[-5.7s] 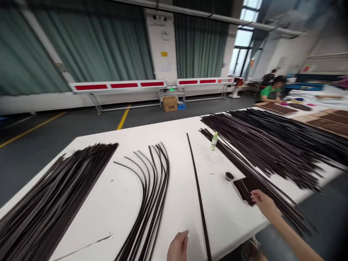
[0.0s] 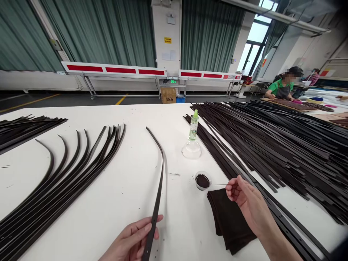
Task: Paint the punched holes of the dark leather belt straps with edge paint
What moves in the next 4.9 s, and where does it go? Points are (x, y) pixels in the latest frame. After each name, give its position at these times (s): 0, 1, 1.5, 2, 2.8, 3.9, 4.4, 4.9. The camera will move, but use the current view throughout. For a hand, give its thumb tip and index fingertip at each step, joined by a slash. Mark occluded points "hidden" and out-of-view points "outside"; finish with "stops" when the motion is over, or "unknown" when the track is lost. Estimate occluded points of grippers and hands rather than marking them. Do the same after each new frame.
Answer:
dark leather belt strap: (160, 190) (160, 207) (160, 207) (152, 226) (173, 202) hidden hidden hidden
thin metal applicator needle: (231, 185) (267, 248) (314, 249) (265, 237) (195, 221) (210, 173) (209, 173) (214, 176)
dark folded cloth: (231, 220) (246, 219) (244, 220) (227, 216) stops
left hand: (153, 223)/(159, 219) (236, 222)/(238, 230) (235, 232)/(237, 229) (149, 260)/(146, 256) (166, 243)/(176, 240) unknown
right hand: (240, 179)/(230, 184) (270, 248)/(253, 244) (307, 243)/(286, 237) unknown

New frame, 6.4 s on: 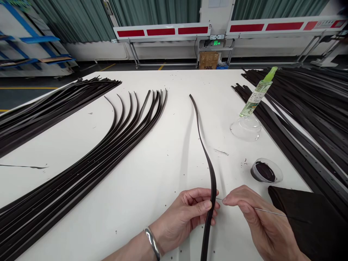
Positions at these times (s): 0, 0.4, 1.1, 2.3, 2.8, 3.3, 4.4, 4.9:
dark leather belt strap: (213, 178) (214, 178) (213, 179) hidden hidden (213, 166) (216, 180) (216, 180)
thin metal applicator needle: (260, 210) (260, 213) (270, 215) (286, 164) (285, 160) (307, 172) (268, 216) (265, 219)
right hand: (244, 207)/(229, 207) (240, 209)/(227, 208) (248, 207)/(232, 201) (287, 160)/(275, 170) (275, 161)/(270, 172) (302, 167)/(281, 174) (248, 213)/(234, 215) (244, 214)/(232, 215)

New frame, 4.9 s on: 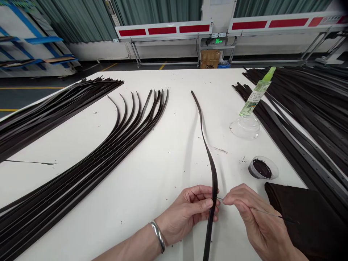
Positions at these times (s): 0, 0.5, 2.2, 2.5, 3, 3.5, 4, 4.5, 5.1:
thin metal applicator needle: (258, 210) (258, 214) (281, 160) (282, 161) (281, 161) (304, 166) (265, 210) (261, 210) (258, 214)
right hand: (239, 206)/(228, 206) (240, 209)/(226, 208) (272, 162)/(266, 169) (276, 162)/(266, 167) (272, 161)/(264, 167) (298, 162)/(277, 168) (250, 208)/(236, 209) (241, 206)/(228, 206) (237, 208)/(227, 210)

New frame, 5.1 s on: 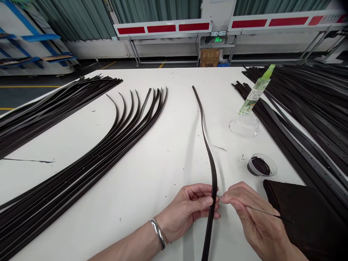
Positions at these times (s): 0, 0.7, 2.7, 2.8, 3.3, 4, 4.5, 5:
dark leather belt strap: (214, 174) (213, 175) (212, 160) (211, 164) (212, 172) (212, 173) (212, 174) (219, 173)
thin metal applicator needle: (256, 210) hidden (304, 162) (295, 168) (263, 206) (257, 207) (270, 205) (256, 189)
left hand: (215, 199)/(217, 192) (213, 198)/(218, 190) (213, 194)/(213, 191) (212, 195)/(213, 190) (214, 200)/(216, 194) (215, 200)/(217, 194) (214, 199)/(216, 193) (214, 203)/(221, 202)
right hand: (235, 204)/(225, 206) (239, 185)/(229, 183) (295, 159)/(276, 166) (290, 165)/(270, 170) (244, 203)/(230, 204) (238, 203)/(225, 206) (246, 199)/(229, 195) (222, 170)/(223, 171)

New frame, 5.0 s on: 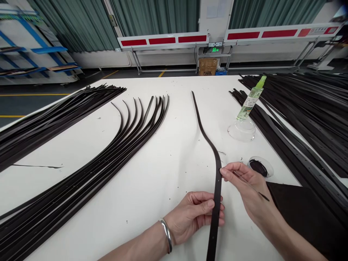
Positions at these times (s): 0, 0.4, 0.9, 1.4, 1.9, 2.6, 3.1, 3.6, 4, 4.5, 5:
thin metal applicator needle: (253, 188) (284, 169) (275, 159) (293, 163) (261, 203) (255, 208) (257, 206) (254, 188) (297, 169) (274, 159) (275, 161)
right hand: (222, 172)/(223, 173) (265, 163)/(253, 157) (267, 160)/(262, 167) (282, 161)/(269, 166) (243, 201)/(230, 204) (236, 205)/(225, 205) (240, 204)/(226, 204) (223, 173)/(224, 175) (272, 161)/(260, 158) (266, 160)/(260, 169) (269, 160)/(262, 168)

